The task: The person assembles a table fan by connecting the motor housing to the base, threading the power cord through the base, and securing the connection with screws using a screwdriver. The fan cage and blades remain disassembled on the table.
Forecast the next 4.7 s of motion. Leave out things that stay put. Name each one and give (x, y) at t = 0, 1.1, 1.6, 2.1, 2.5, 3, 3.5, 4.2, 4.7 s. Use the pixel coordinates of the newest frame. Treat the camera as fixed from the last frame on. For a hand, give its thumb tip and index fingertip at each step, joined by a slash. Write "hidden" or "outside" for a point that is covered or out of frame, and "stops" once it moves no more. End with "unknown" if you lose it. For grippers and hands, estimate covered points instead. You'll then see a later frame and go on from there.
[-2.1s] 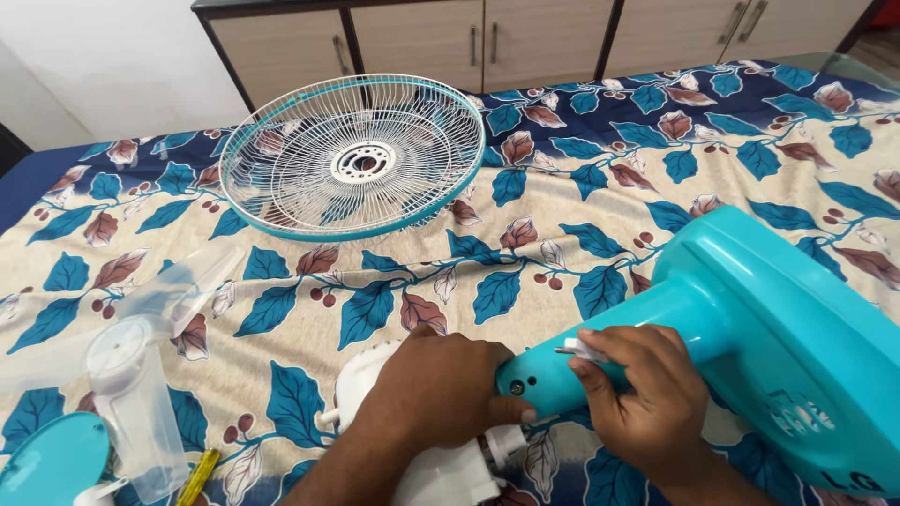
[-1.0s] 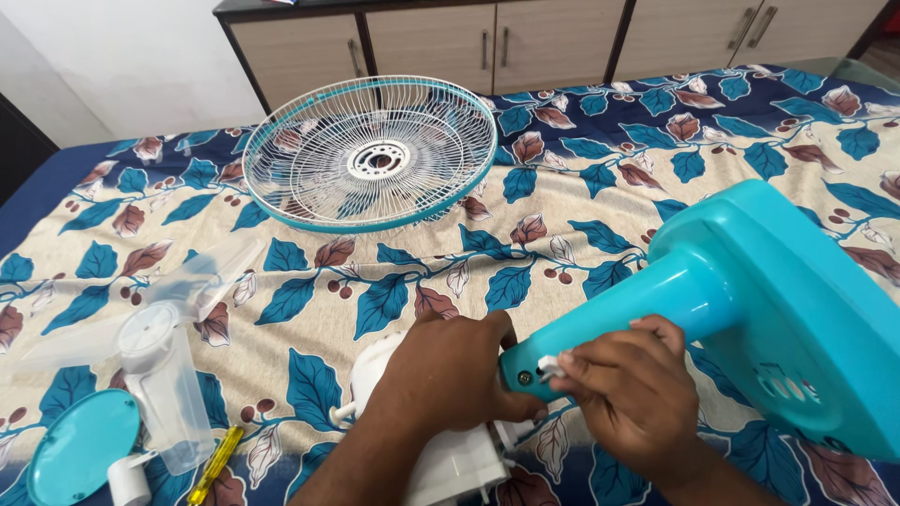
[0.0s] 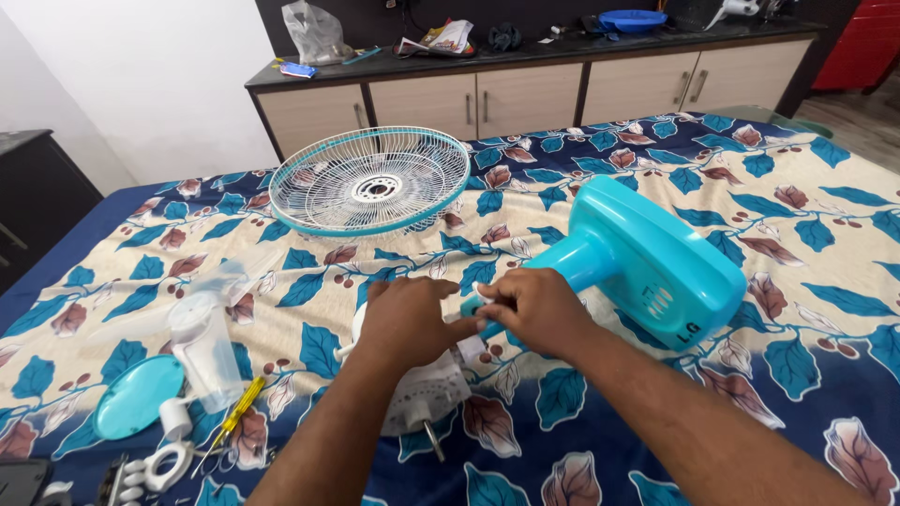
small white wing screw: (482, 291) (487, 309) (480, 316) (492, 309) stops
teal fan base with white motor housing: (565, 263) (579, 285) stops
left hand: (479, 334)/(455, 295) (439, 351)/(421, 324) (438, 353)/(421, 326) (437, 354)/(421, 326) (436, 352)/(420, 324) (435, 351)/(420, 324) (425, 342)/(422, 328) (434, 346)/(421, 329) (436, 345)/(422, 329)
right hand: (483, 307)/(491, 305) (501, 333)/(505, 307) (478, 324)/(476, 309) (495, 324)/(467, 305) (463, 333)/(512, 330) (480, 315)/(497, 303) (488, 328)/(472, 307) (497, 313)/(468, 295) (480, 324)/(464, 273)

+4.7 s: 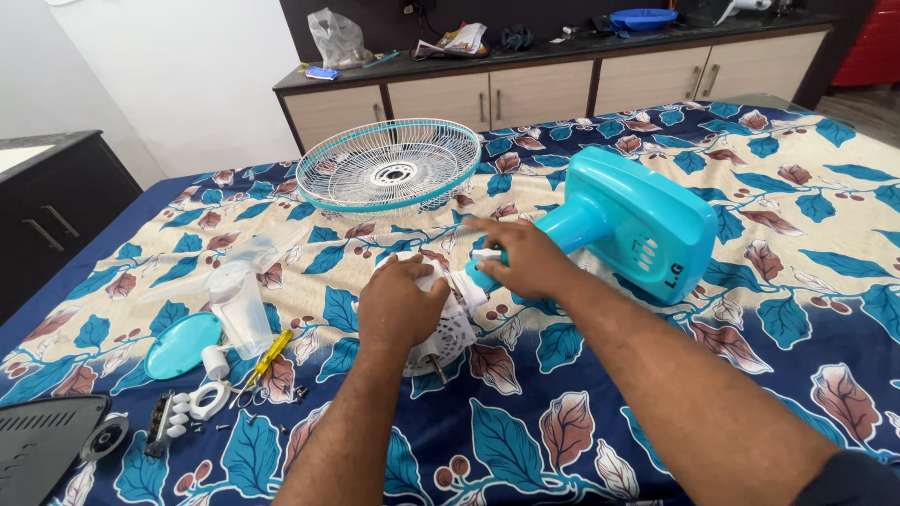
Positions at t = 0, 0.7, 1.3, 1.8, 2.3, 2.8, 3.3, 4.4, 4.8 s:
left hand: (441, 282)/(430, 272) (442, 282)/(429, 270) (441, 282)/(429, 271) (441, 282)/(428, 271) (440, 283)/(429, 272) (442, 284)/(428, 272) (439, 285)/(428, 274) (415, 325)/(380, 303) (416, 324)/(382, 303)
right hand: (482, 268)/(468, 223) (496, 270)/(467, 252) (470, 258)/(499, 263) (488, 265)/(494, 255) (485, 258)/(478, 250) (477, 275)/(502, 244) (486, 270)/(490, 259) (488, 276)/(476, 250) (478, 255)/(480, 224)

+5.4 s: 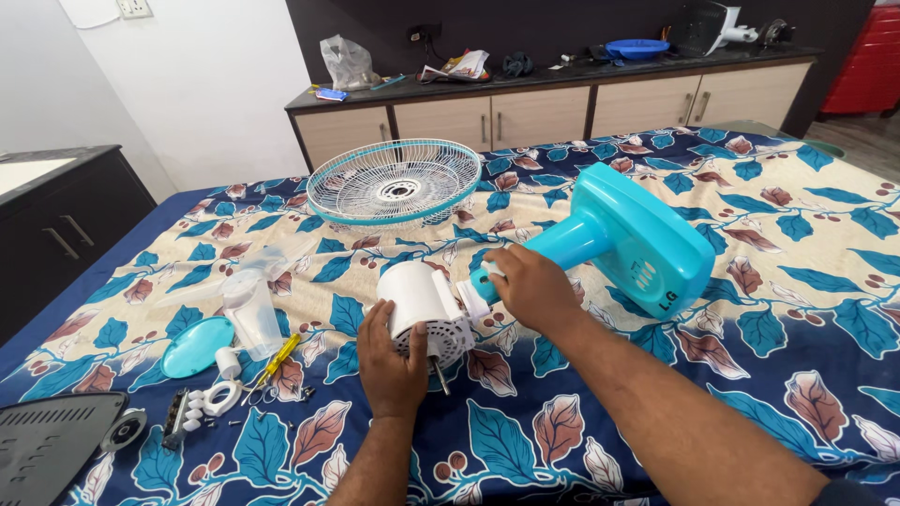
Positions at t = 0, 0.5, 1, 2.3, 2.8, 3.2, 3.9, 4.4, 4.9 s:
right hand: (493, 279)/(488, 258) (508, 256)/(505, 244) (481, 284)/(499, 246) (511, 300)/(518, 253) (502, 301)/(522, 267) (503, 294)/(524, 268) (503, 295)/(521, 280) (502, 297)/(521, 263) (500, 296)/(515, 271)

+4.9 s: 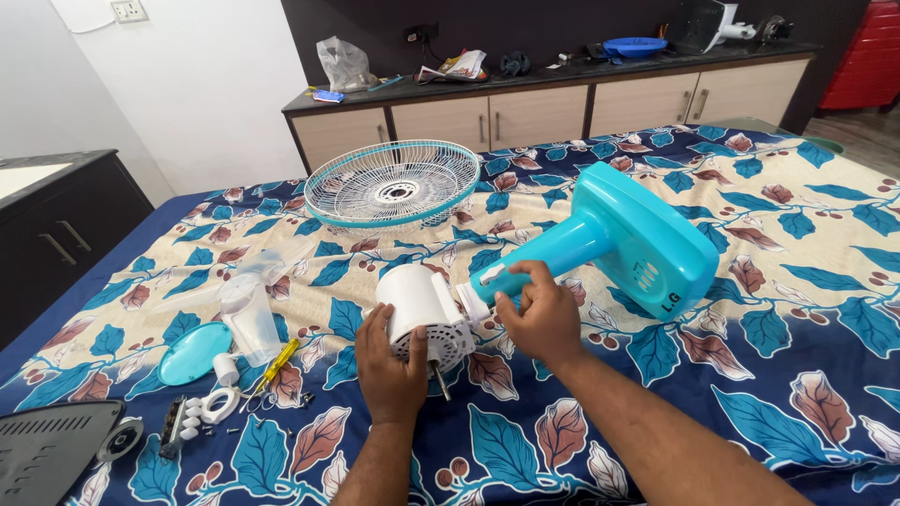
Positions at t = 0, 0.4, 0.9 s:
right hand: (500, 298)/(515, 273) (494, 280)/(491, 269) (501, 258)/(504, 241)

